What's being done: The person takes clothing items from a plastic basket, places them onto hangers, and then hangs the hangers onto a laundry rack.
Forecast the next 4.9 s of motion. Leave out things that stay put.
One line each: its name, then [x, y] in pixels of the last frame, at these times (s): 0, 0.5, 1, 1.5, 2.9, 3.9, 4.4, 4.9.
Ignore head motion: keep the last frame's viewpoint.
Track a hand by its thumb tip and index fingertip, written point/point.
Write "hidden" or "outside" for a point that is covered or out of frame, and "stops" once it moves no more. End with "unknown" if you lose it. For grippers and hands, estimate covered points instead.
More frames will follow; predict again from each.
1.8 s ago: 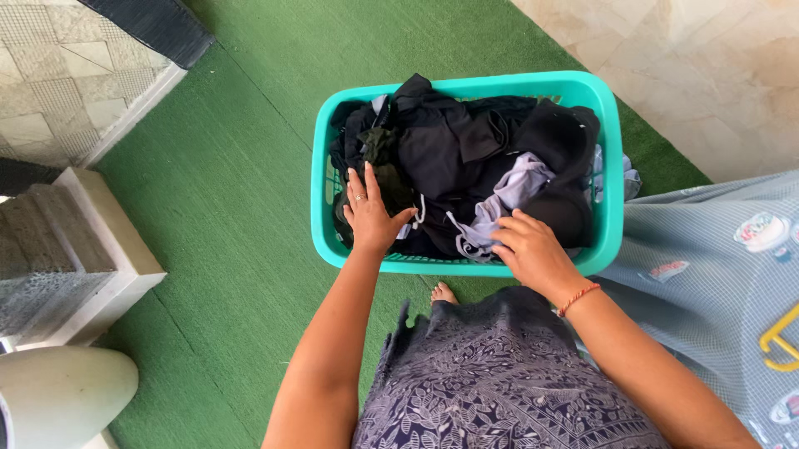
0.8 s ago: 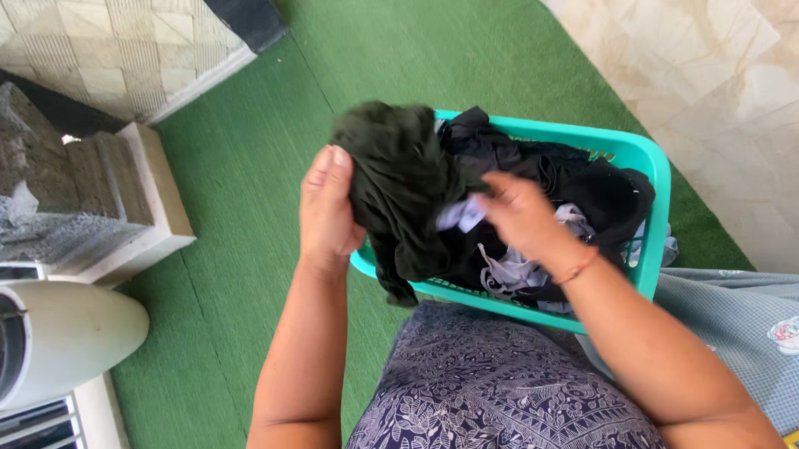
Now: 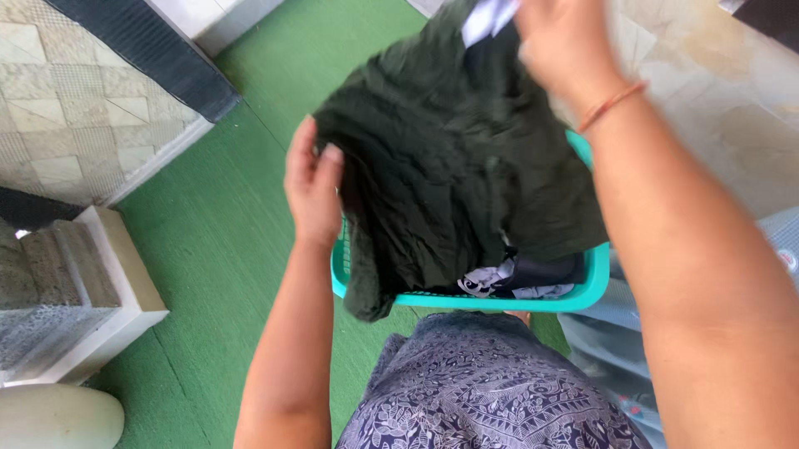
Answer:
dark green T-shirt: [449, 175] [434, 200] [464, 203] [460, 204] [469, 201] [476, 200] [480, 196] [486, 197]
left hand: [343, 158]/[319, 127] [396, 272]/[354, 250] [391, 259]/[361, 243] [371, 255]/[364, 257] [454, 271]/[449, 246] [443, 257]/[456, 242] [490, 259]/[481, 241] [509, 259]/[516, 259]
right hand: [486, 41]/[482, 29] [525, 219]/[539, 199] [644, 190]/[648, 174] [654, 179]/[660, 169] [478, 252]/[476, 249] [545, 294]/[544, 291] [645, 324]/[638, 322] [580, 268]/[576, 259]

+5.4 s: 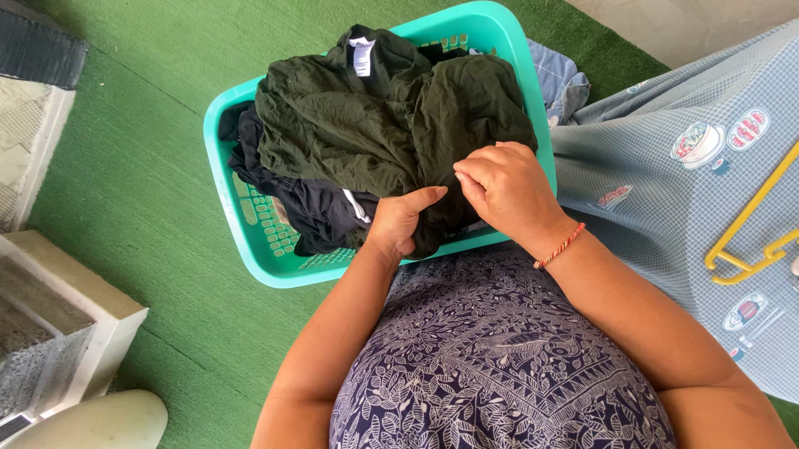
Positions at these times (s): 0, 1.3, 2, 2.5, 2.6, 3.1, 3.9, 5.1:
dark green T-shirt: [393, 122] [359, 104] [347, 106] [346, 104] [341, 102] [336, 108] [308, 101] [395, 165]
left hand: [439, 191]/[440, 177] [340, 192]/[333, 185] [338, 206]/[321, 203] [321, 190]/[327, 175] [282, 174]/[297, 163] [243, 133]/[260, 122] [260, 96]/[280, 80] [495, 390]/[547, 360]
right hand: [459, 176]/[460, 170] [584, 130]/[582, 132] [415, 192]/[419, 172] [426, 128]/[415, 134] [441, 107]/[431, 119] [356, 147]/[347, 124] [313, 93]/[318, 40] [385, 72]/[370, 55]

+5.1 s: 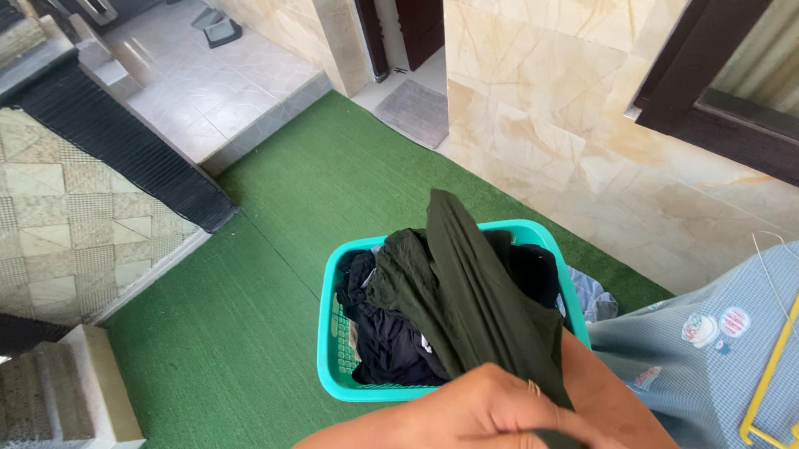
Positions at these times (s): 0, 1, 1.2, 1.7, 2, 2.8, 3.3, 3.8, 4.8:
dark green T-shirt: [474, 306] [464, 277] [485, 279] [414, 302] [416, 276] [437, 256] [400, 301] [450, 288] [396, 290]
left hand: [551, 439]/[586, 441] [401, 262]/[393, 233] [408, 302]/[414, 299] [351, 268]/[346, 252] [389, 297]/[353, 254] [311, 289]/[337, 274] [370, 268]/[379, 260] [486, 366]/[482, 351] [303, 246]/[301, 251]
right hand: [466, 254]/[458, 242] [464, 210]/[468, 182] [493, 182]/[507, 154] [426, 317]/[416, 299] [426, 277]/[409, 257] [529, 197]/[510, 202] [450, 278]/[444, 274] [397, 253]/[393, 240] [450, 223]/[430, 218]

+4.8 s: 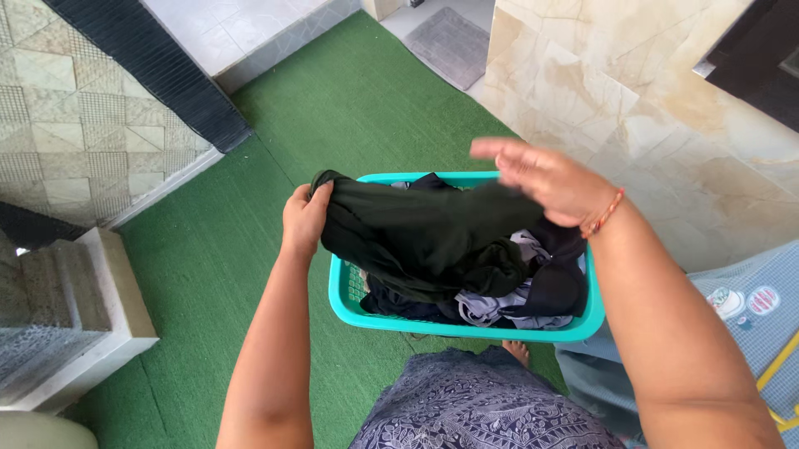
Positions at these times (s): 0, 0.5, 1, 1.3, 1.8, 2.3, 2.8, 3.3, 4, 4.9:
dark green T-shirt: [424, 237] [442, 203] [600, 278] outside outside outside outside outside outside outside
left hand: [329, 180]/[326, 185] [474, 262]/[425, 226] [396, 286]/[418, 274] [491, 400]/[512, 371] outside outside outside outside outside outside
right hand: [496, 171]/[473, 163] [421, 153]/[401, 56] outside [659, 387]/[644, 326] outside outside outside outside outside outside

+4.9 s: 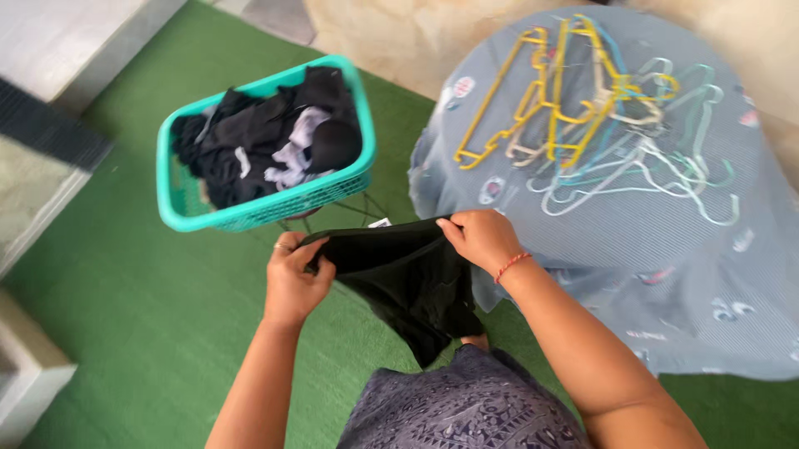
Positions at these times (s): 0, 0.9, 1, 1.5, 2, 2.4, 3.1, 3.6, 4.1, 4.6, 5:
dark green T-shirt: [399, 281] [520, 195] [528, 197] [536, 209] [506, 217] [467, 230] [413, 250] [368, 255] [349, 280] [341, 310] [354, 287]
white wire hanger: [621, 156] [621, 156] [621, 156] [616, 171] [752, 193] [626, 129] [501, 211] [515, 129] [386, 137] [354, 211] [344, 220]
left hand: [324, 259]/[324, 237] [499, 164]/[522, 137] [502, 163]/[523, 136] [510, 165]/[533, 141] [474, 166]/[491, 144] [446, 186]/[462, 160] [392, 195]/[401, 169] [353, 190]/[361, 156] [290, 201]/[307, 168] [182, 277]/[173, 249] [193, 294]/[182, 280]
right hand: [443, 224]/[461, 237] [654, 220]/[650, 219] [665, 216]/[659, 217] [688, 163]/[690, 169] [772, 104]/[776, 109] [726, 126]/[714, 120] [512, 160]/[510, 166] [558, 138]/[535, 148] [463, 170]/[415, 186] [357, 218]/[379, 229] [351, 229]/[361, 225]

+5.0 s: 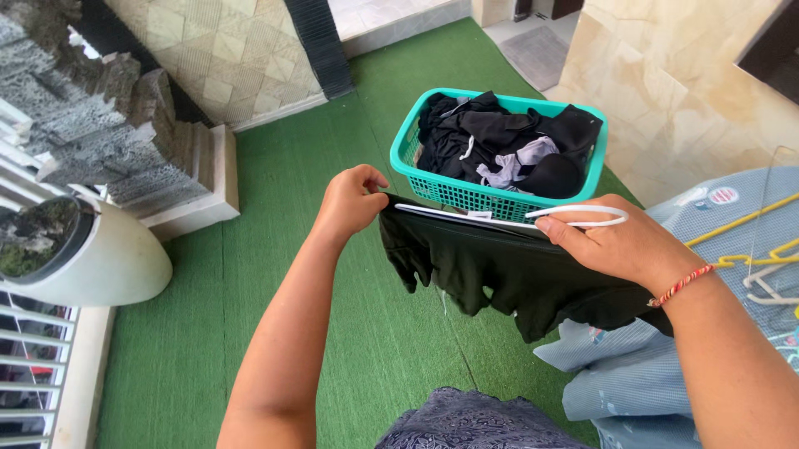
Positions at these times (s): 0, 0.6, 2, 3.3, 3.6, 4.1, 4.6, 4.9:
dark green T-shirt: [499, 274] [510, 297] outside outside outside outside outside hidden
white wire hanger: [512, 224] [515, 230] outside hidden hidden hidden hidden hidden
left hand: [382, 200]/[381, 187] [454, 206]/[454, 196] outside unknown
right hand: [544, 225]/[547, 230] [527, 234]/[543, 250] outside unknown

